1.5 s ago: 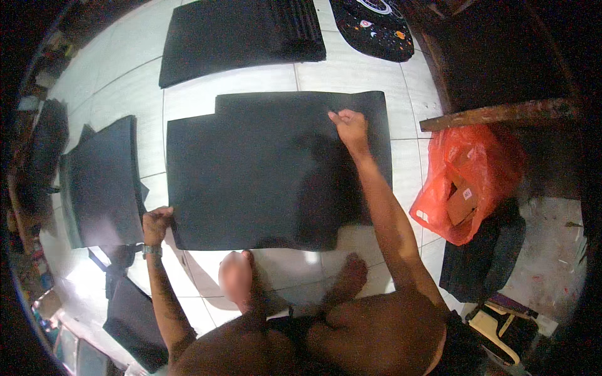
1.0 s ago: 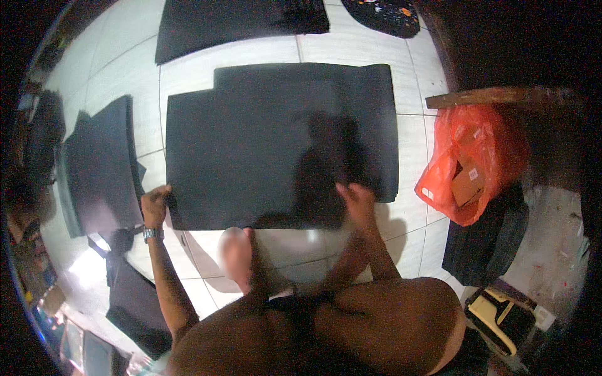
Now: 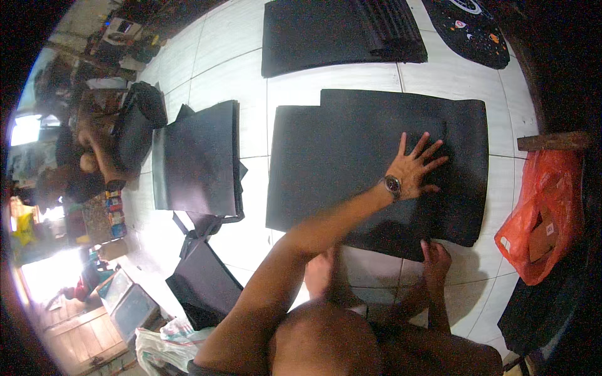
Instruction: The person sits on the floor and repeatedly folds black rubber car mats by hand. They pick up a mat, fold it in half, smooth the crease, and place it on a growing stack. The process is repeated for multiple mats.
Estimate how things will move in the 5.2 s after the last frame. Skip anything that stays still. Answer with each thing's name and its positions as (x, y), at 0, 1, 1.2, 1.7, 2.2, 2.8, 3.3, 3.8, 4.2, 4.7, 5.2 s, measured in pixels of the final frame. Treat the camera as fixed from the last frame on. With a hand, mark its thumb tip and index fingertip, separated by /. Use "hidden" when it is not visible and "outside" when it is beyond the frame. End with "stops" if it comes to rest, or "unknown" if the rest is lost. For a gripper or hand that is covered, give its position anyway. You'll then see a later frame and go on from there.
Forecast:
left hand: (436, 189)/(447, 158) (434, 173)/(437, 155) (433, 164)/(436, 147) (436, 164)/(442, 139) (434, 162)/(442, 138) (435, 163)/(443, 138) (435, 164)/(442, 138) (439, 159)/(442, 133) (439, 158)/(443, 130) (448, 156)/(443, 123) (283, 175)/(269, 174)
right hand: (422, 243)/(427, 247) (416, 252)/(422, 255) (415, 251)/(420, 256) (421, 234)/(424, 239) (432, 183)/(436, 193) (414, 250)/(419, 250) (432, 194)/(432, 203) (426, 212)/(425, 217) (416, 244)/(417, 240) (423, 246)/(429, 238) (446, 191)/(449, 193)

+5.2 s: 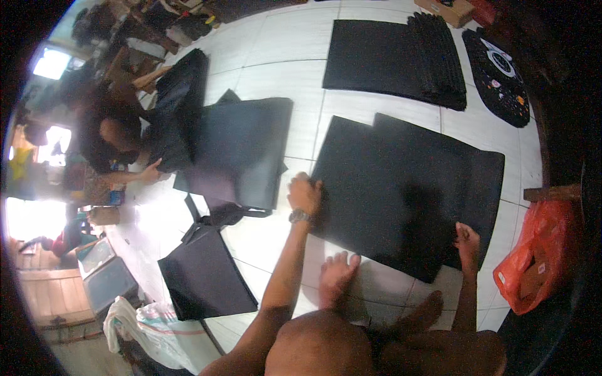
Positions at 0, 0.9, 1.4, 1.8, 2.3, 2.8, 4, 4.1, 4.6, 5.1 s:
black rubber mat: (388, 196) (414, 190) (436, 192) (434, 190) (429, 193) (428, 193) (456, 164) stops
black rubber mat: (235, 155) (235, 155) (235, 155) (235, 155) (235, 155) (235, 155) (255, 156) (289, 159) (374, 199) (387, 198)
left hand: (319, 183)/(305, 178) (329, 173)/(325, 183) (368, 177)/(360, 181) (363, 174)/(358, 173) (363, 176)/(356, 172) (364, 173)/(356, 170) (305, 185)/(295, 185) (324, 187)/(319, 199) (307, 191)/(300, 189) (322, 165)/(311, 159)
right hand: (458, 226)/(460, 229) (475, 219)/(475, 226) (498, 215)/(498, 219) (498, 208)/(499, 212) (497, 209)/(500, 210) (498, 210)/(501, 211) (502, 225)/(510, 220) (505, 224)/(510, 217) (437, 231)/(447, 228) (440, 243)/(450, 239)

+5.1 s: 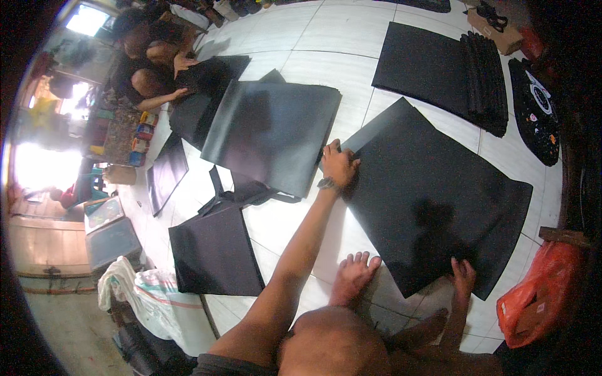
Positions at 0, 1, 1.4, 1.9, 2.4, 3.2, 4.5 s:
black rubber mat: (416, 207) (416, 211) (419, 217) (420, 222) (447, 226) (436, 216) (429, 214)
left hand: (359, 161)/(349, 154) (341, 199)/(335, 197) (339, 195)/(328, 202) (333, 193)/(322, 202) (453, 224)/(466, 203) (481, 230)/(495, 211) (471, 258)/(488, 221)
right hand: (455, 262)/(464, 260) (474, 255)/(471, 263) (472, 253)/(473, 258) (472, 242)/(477, 245) (457, 264)/(467, 265) (431, 302)/(435, 305) (456, 267)/(455, 275)

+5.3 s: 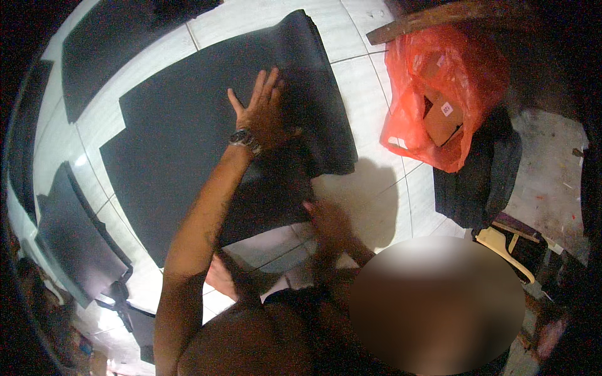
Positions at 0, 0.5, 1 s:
left hand: (298, 129)/(279, 82) (278, 84)/(276, 70) (281, 80)/(280, 72)
right hand: (311, 210)/(312, 208) (313, 221)/(310, 209) (319, 212)/(319, 194)

